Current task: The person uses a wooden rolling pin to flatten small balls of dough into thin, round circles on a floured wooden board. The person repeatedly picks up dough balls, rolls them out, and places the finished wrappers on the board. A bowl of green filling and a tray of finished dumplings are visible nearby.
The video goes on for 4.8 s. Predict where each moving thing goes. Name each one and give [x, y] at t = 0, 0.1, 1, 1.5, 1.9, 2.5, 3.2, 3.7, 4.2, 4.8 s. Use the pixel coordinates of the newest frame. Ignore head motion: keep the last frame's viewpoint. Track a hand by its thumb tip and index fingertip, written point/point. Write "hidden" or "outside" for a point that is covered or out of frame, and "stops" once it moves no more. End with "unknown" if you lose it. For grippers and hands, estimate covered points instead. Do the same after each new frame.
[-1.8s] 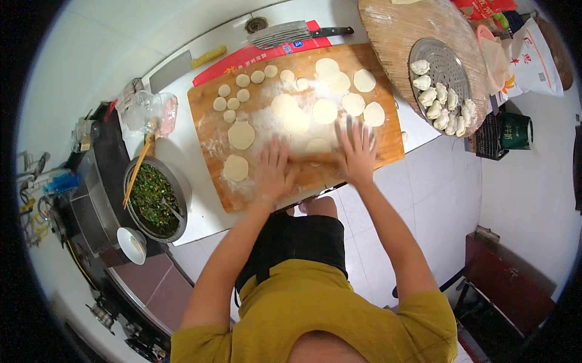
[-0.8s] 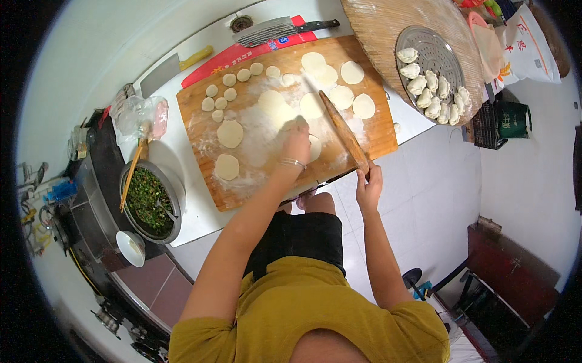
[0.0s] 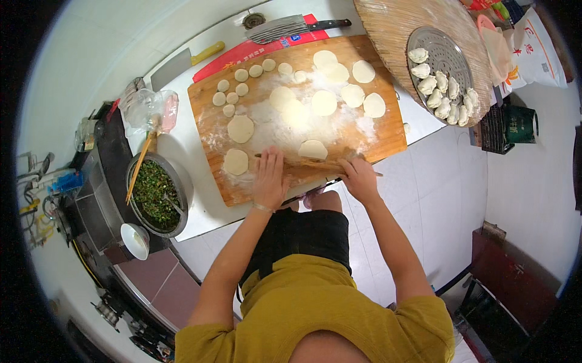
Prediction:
wooden rolling pin: [316, 164] [312, 153] [341, 135] [347, 136] [329, 130] [336, 131] [316, 164] [316, 156] [322, 139] [328, 157]
round dough wrapper: [313, 151] [313, 151] [316, 151] [297, 140] [219, 128] stops
round piece of dough: [228, 110] [228, 110] [228, 110] [228, 110] [228, 110] [306, 142] [315, 157] [315, 157] [330, 154] [319, 150]
left hand: [288, 175]/[279, 151] [290, 159]/[282, 132] [310, 148]/[309, 134] [294, 149]/[291, 145] [212, 122]/[205, 116] [307, 152]/[305, 138] [297, 175]/[290, 145] [300, 168]/[290, 138] [320, 153]/[308, 138] [301, 162]/[296, 137]
right hand: [340, 177]/[340, 162] [335, 158]/[338, 138] [364, 177]/[369, 169] [360, 176]/[365, 167] [351, 171]/[356, 161] [357, 171]/[364, 160] [332, 173]/[337, 145] [339, 168]/[341, 148] [343, 173]/[339, 179] [354, 172]/[356, 158]

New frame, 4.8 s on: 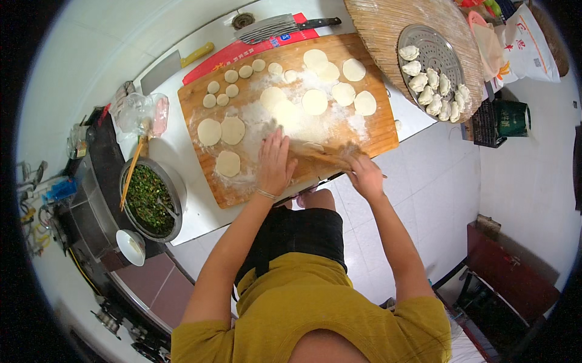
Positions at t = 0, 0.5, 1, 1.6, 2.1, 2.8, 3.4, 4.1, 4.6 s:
wooden rolling pin: [320, 156] [309, 153] [314, 138] [339, 121] [339, 133] [310, 144] [344, 133] [353, 140] [344, 138]
round piece of dough: [313, 148] [313, 148] [313, 148] [314, 150] [316, 153] [304, 151] [310, 146] [300, 81] [292, 55]
left hand: [293, 161]/[288, 137] [288, 160]/[282, 131] [294, 139]/[287, 109] [308, 149]/[304, 133] [310, 157]/[307, 153] [286, 146]/[278, 116] [308, 148]/[309, 133] [296, 79]/[293, 76] [293, 94]/[294, 81]
right hand: [346, 170]/[347, 156] [325, 160]/[336, 133] [337, 134]/[350, 111] [357, 158]/[364, 153] [354, 171]/[359, 166] [332, 143]/[344, 117] [359, 174]/[366, 166] [361, 182]/[368, 177] [354, 179]/[360, 172]

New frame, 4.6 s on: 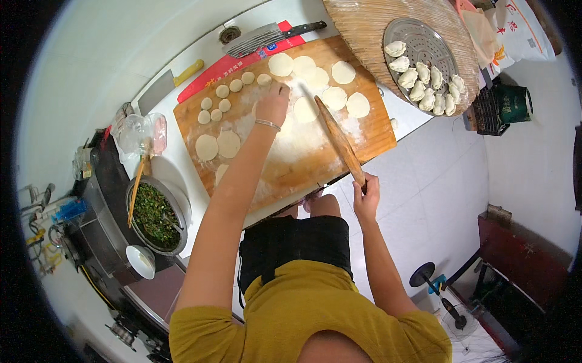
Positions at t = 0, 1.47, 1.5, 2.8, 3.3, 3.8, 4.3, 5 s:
wooden rolling pin: [341, 142] [312, 158] [313, 158] [311, 146] [304, 166] [296, 172] [321, 130] [357, 156]
round piece of dough: [283, 87] [305, 160] [305, 160] [305, 160] [305, 160] [305, 160] [306, 151] [311, 152]
left hand: [287, 102]/[287, 89] [300, 167]/[295, 138] [303, 168]/[300, 138] [291, 147]/[284, 117] [277, 172]/[276, 145] [268, 179]/[263, 153] [300, 156]/[298, 138] [309, 148]/[307, 143]
right hand: [354, 183]/[360, 175] [335, 173]/[336, 157] [334, 172]/[336, 158] [331, 144]/[345, 119] [321, 172]/[331, 148] [311, 185]/[315, 161] [349, 153]/[344, 161] [376, 183]/[362, 194]

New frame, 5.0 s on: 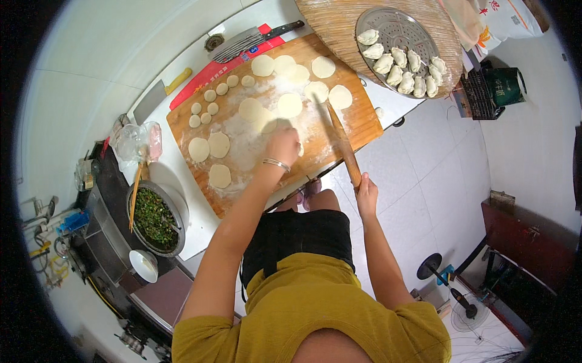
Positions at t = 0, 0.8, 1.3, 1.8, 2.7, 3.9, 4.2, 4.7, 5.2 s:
wooden rolling pin: [346, 148] [365, 154] [374, 156] [386, 158] [376, 154] [285, 149] [287, 133] [287, 142] [290, 155]
round piece of dough: [298, 148] [344, 129] stops
round piece of dough: [247, 81] [247, 81] [247, 81] [247, 81] [247, 81] [247, 81] [247, 81] [247, 81] [283, 149]
left hand: [297, 144]/[295, 140] [306, 124]/[303, 114] [344, 123]/[341, 108] [337, 124]/[336, 115] [286, 110]/[278, 99] [266, 154]/[255, 130] [268, 127]/[256, 104] [269, 137]/[257, 113] [263, 152]/[263, 144]
right hand: [366, 173]/[354, 185] [379, 180]/[366, 194] [386, 181]/[369, 191] [400, 186]/[382, 196] [395, 180]/[385, 190] [298, 155]/[305, 129] [302, 126]/[314, 100] [303, 135]/[312, 109] [307, 177]/[307, 180]

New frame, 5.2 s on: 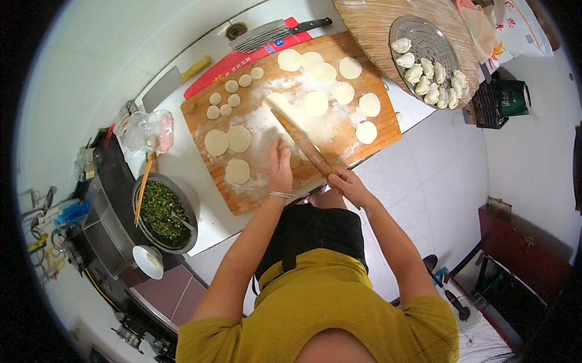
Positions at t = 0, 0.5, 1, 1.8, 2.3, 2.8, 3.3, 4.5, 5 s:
wooden rolling pin: [311, 152] [330, 145] [363, 136] [316, 146] [315, 158] [322, 150] [328, 129] [341, 128] [343, 134]
round piece of dough: [315, 149] [320, 152] [320, 152] [320, 152] [320, 152] [317, 155] [307, 155] [310, 152] [319, 163]
left hand: [285, 148]/[284, 140] [310, 155]/[309, 145] [336, 166]/[340, 139] [301, 144]/[294, 115] [296, 163]/[290, 134] [310, 157]/[318, 139] [304, 151]/[303, 135] [308, 147]/[309, 135] [312, 165]/[311, 159]
right hand: [328, 176]/[326, 179] [344, 163]/[338, 171] [370, 157]/[362, 162] [333, 144]/[342, 118] [330, 158]/[339, 133] [336, 163]/[339, 149] [343, 159]/[346, 157] [355, 164]/[361, 158] [356, 170]/[363, 165]

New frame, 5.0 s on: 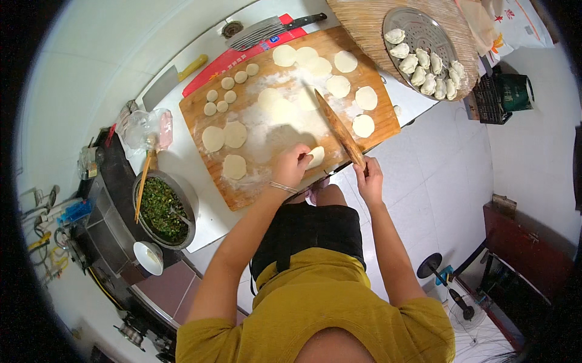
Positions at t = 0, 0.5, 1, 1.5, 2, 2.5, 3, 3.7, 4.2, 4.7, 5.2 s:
wooden rolling pin: [340, 129] [308, 148] [308, 142] [323, 127] [349, 133] [351, 132] [345, 131] [307, 149] [306, 131] [308, 148] [332, 127]
round piece of dough: [315, 157] [305, 154] [305, 154] [305, 154] [308, 152] [292, 84] [291, 76] stops
round piece of dough: [252, 69] [252, 69] [252, 69] [252, 69] [252, 69] [252, 69] [252, 69] [252, 69] [252, 69] [299, 135] [315, 150]
left hand: [310, 160]/[308, 154] [288, 145]/[279, 120] [286, 142]/[276, 113] [299, 155]/[291, 132] [304, 141]/[302, 135] [290, 84]/[289, 78] [257, 74]/[254, 64] [281, 148]/[272, 125] [287, 131]/[273, 106] [298, 160]/[305, 143] [310, 161]/[310, 138]
right hand: [355, 165]/[361, 160] [326, 152]/[332, 126] [326, 135]/[338, 109] [349, 158]/[352, 144] [360, 171]/[367, 160] [362, 171]/[368, 162] [357, 170]/[363, 161] [330, 161]/[329, 141] [324, 129]/[331, 104] [328, 167]/[330, 154] [354, 163]/[357, 154]

